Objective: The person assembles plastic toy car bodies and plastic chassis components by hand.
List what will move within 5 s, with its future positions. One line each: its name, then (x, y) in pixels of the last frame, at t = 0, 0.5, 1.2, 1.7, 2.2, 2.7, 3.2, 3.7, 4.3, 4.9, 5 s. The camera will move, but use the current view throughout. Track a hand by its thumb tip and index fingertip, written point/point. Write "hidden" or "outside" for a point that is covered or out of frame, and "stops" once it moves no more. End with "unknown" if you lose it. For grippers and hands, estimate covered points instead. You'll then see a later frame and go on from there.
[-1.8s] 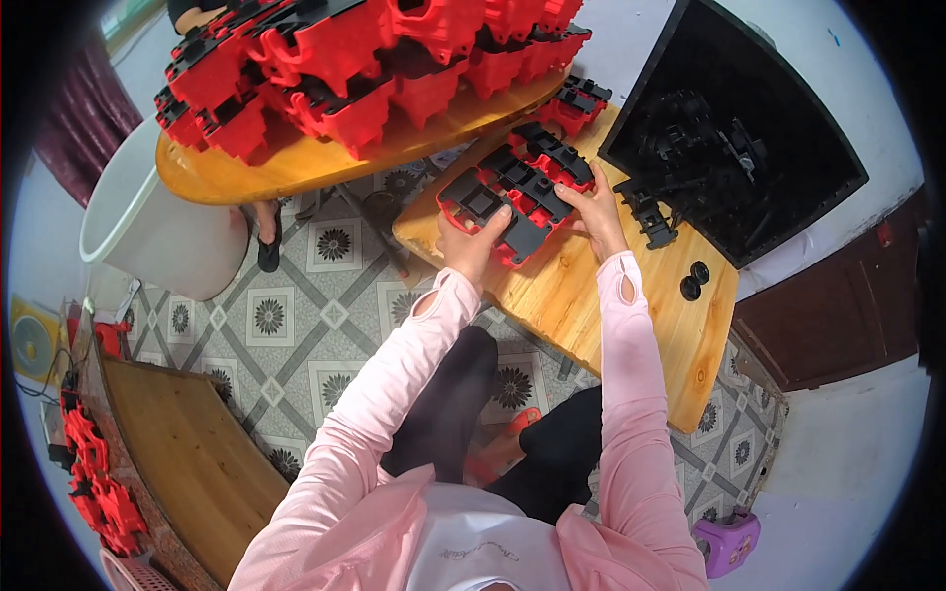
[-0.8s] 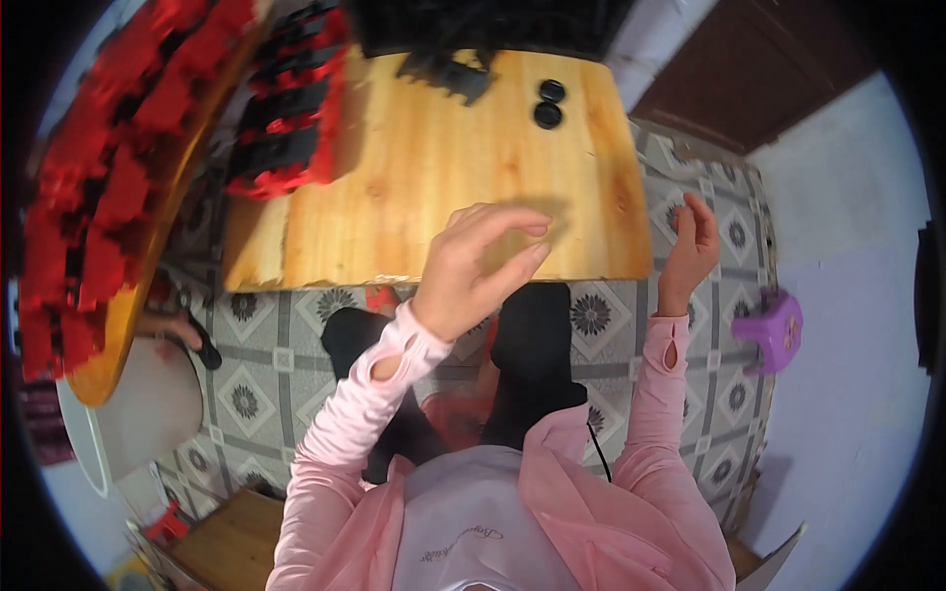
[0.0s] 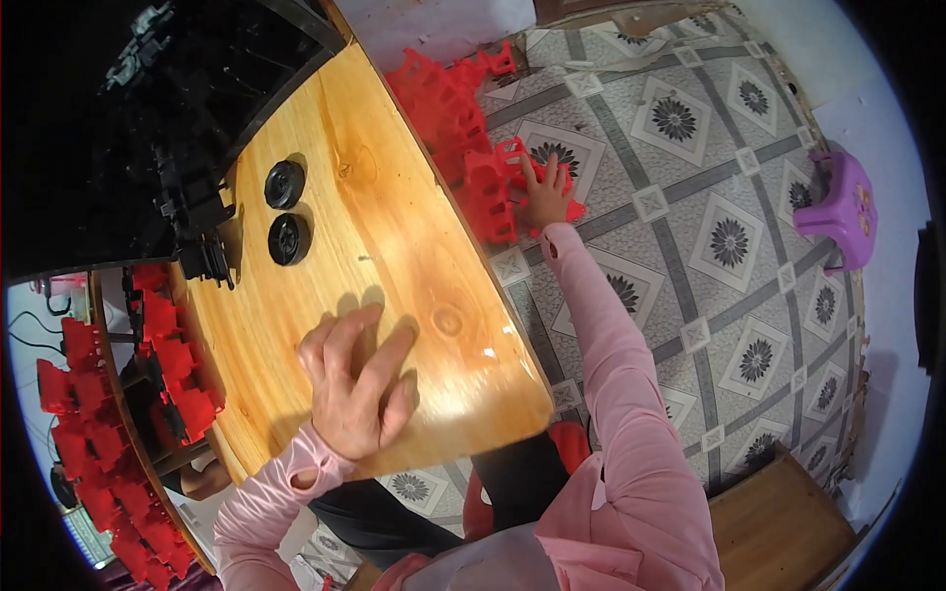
red plastic car body: (535, 192) (557, 221) (384, 476) (269, 411) (310, 553) (356, 564) (405, 572) (371, 569) (361, 575) (359, 589) outside
red plastic car body: hidden hidden (457, 440) (346, 397) (270, 444) stops
black plastic chassis: (204, 248) (204, 248) (204, 248) (204, 248) (200, 260) (236, 238) (414, 350) (435, 327) outside (365, 588) (378, 575)
left hand: (400, 376)/(405, 331) (404, 384)/(409, 338) (370, 533)/(300, 397) (246, 407)/(225, 375) (276, 541)/(267, 495) (324, 554)/(305, 505) (366, 565)/(354, 520) (324, 559)/(324, 524) (309, 562)/(302, 521) outside/(297, 529) outside/(303, 533)
right hand: (513, 208)/(526, 155) (548, 226)/(545, 194) (440, 476)/(433, 414) (332, 446)/(331, 421) (196, 323)/(189, 310) (202, 305)/(185, 281) (400, 395)/(385, 369) (414, 387)/(394, 376) outside outside outside/(302, 586)

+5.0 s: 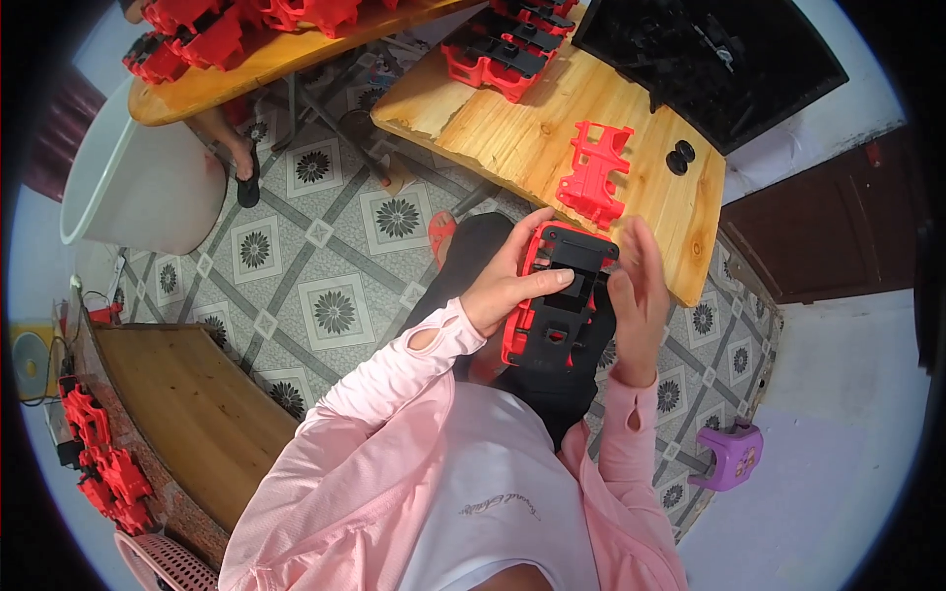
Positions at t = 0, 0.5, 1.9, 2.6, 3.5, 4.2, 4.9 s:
red plastic car body: (547, 295) (526, 252) (488, 216) (466, 127) (469, 92) stops
red plastic car body: (594, 173) (594, 173) (594, 173) (594, 173) (572, 160) (538, 227) (513, 241)
black plastic chassis: (562, 295) (542, 250) (492, 218) (467, 122) (474, 79) stops
black plastic chassis: hidden hidden hidden hidden hidden (616, 163) (616, 209)
left hand: (570, 274)/(552, 213) (536, 205)/(520, 183) (483, 187)/(462, 164) (490, 134)/(436, 118) (571, 170)/(530, 131) (533, 233)/(522, 194) (485, 222)/(495, 196)
right hand: (605, 265)/(616, 231) (594, 238)/(594, 208) (518, 271)/(544, 211) (521, 196)/(539, 165) (625, 161)/(627, 144) (616, 206)/(622, 191) (633, 204)/(628, 189)

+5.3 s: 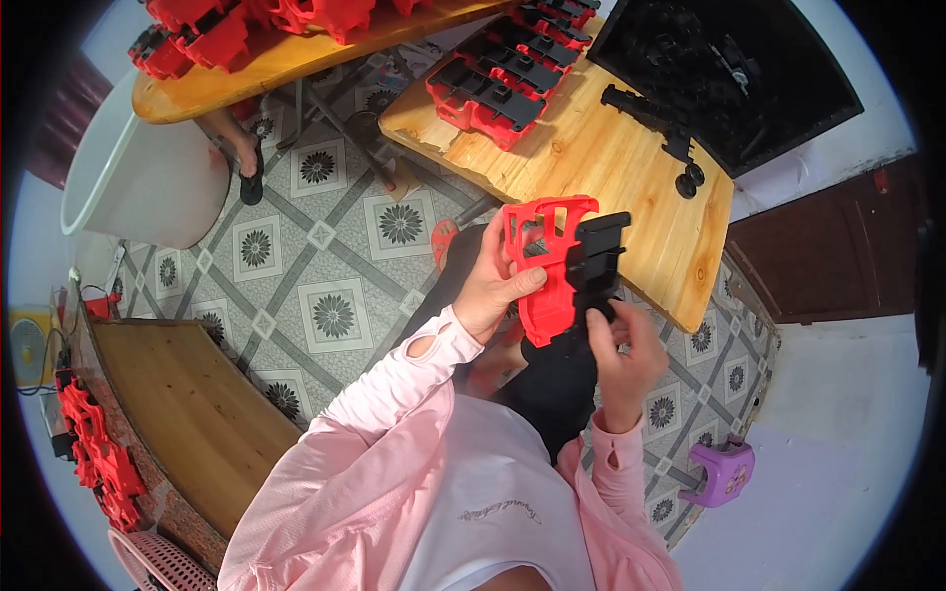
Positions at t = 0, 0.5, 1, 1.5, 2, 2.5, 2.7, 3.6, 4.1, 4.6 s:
red plastic car body: (544, 266) (544, 279) (565, 307) (549, 269) (600, 205) (613, 93) (612, 93) (621, 81) stops
black plastic chassis: (594, 272) (575, 279) (569, 310) (550, 271) (605, 200) (617, 80) (621, 81) hidden hidden hidden
black plastic chassis: (633, 106) (633, 106) (633, 106) (633, 106) (637, 106) (655, 179) stops
stack of red car bodies: hidden hidden hidden hidden hidden hidden hidden (631, 242) (608, 241) (599, 302)
left hand: (544, 272)/(512, 205) (549, 288)/(514, 207) (570, 279)/(551, 223) (562, 282)/(511, 208) (605, 199)/(561, 167) (616, 77)/(564, 78) (616, 54)/(563, 66) (618, 253)/(640, 215) (617, 259)/(639, 221) (624, 256)/(643, 224)
right hand: (599, 310)/(615, 300) (566, 312)/(589, 302) (585, 262)/(588, 231) (576, 310)/(589, 257) (635, 125)/(650, 102) (662, 206)/(661, 180) (701, 258)/(714, 239) (610, 251)/(641, 251) (594, 259)/(604, 231) (575, 292)/(575, 285)

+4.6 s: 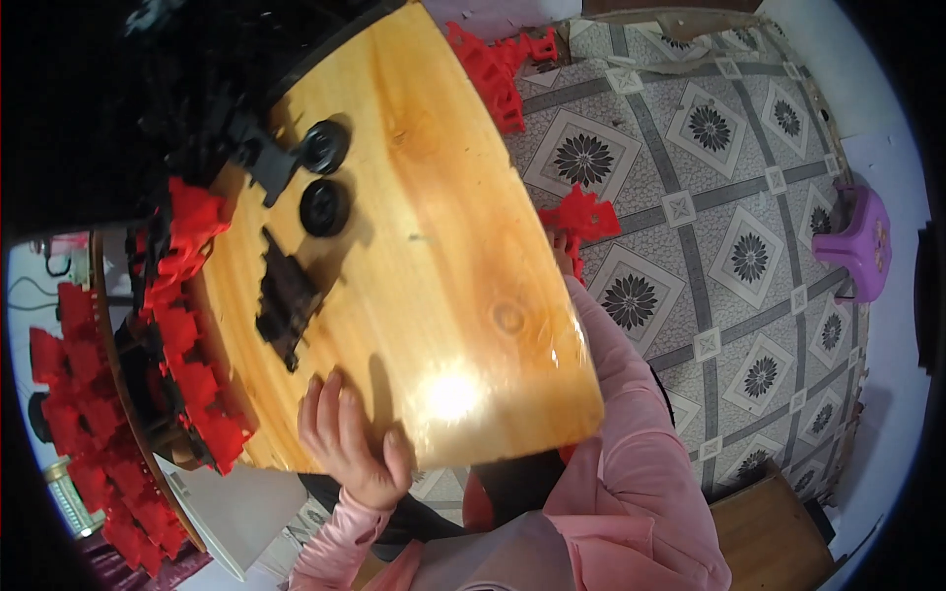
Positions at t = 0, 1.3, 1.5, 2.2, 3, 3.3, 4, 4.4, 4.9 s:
black plastic chassis: (287, 298) (287, 298) (287, 298) (287, 298) (287, 298) (368, 95) (546, 207) (586, 182) (496, 160)
stack of red car bodies: (569, 236) (373, 435) (320, 369) (268, 377) (281, 343) stops
red plastic car body: hidden (262, 370) (217, 322) (340, 197) (280, 532) (314, 509) (330, 548) (368, 542) (369, 544)
red plastic car body: hidden hidden hidden (166, 422) (166, 422) (166, 422) (218, 406) (398, 364) (266, 336)
left hand: (383, 430)/(342, 385) (394, 524)/(316, 498) (304, 439)/(254, 417) (291, 467)/(222, 448) (276, 547)/(233, 454) (287, 519)/(265, 451) (289, 548)/(279, 495) (325, 547)/(328, 503) (331, 551)/(334, 507)
right hand: (537, 259)/(532, 249) (356, 473)/(323, 364) (261, 397)/(233, 315) (401, 253)/(401, 238) outside/(339, 578) (361, 67)/(387, 72) (717, 294)/(732, 240) (668, 249)/(661, 249) (597, 193)/(590, 168)

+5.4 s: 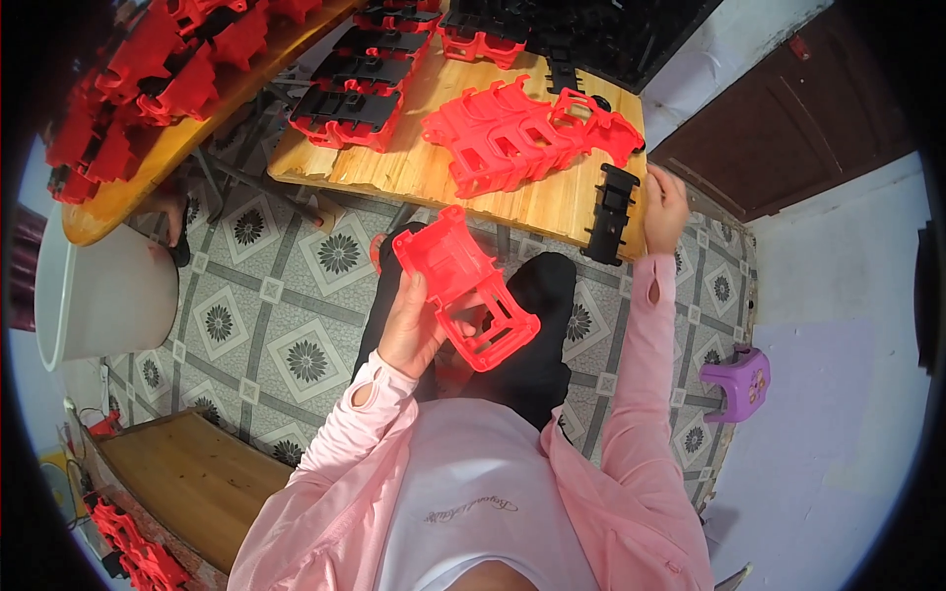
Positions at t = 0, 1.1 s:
black plastic chassis: (610, 214) (624, 237)
left hand: (411, 267)/(450, 254) (475, 312)/(393, 231)
right hand: (646, 180)/(648, 172) (628, 257)/(629, 232)

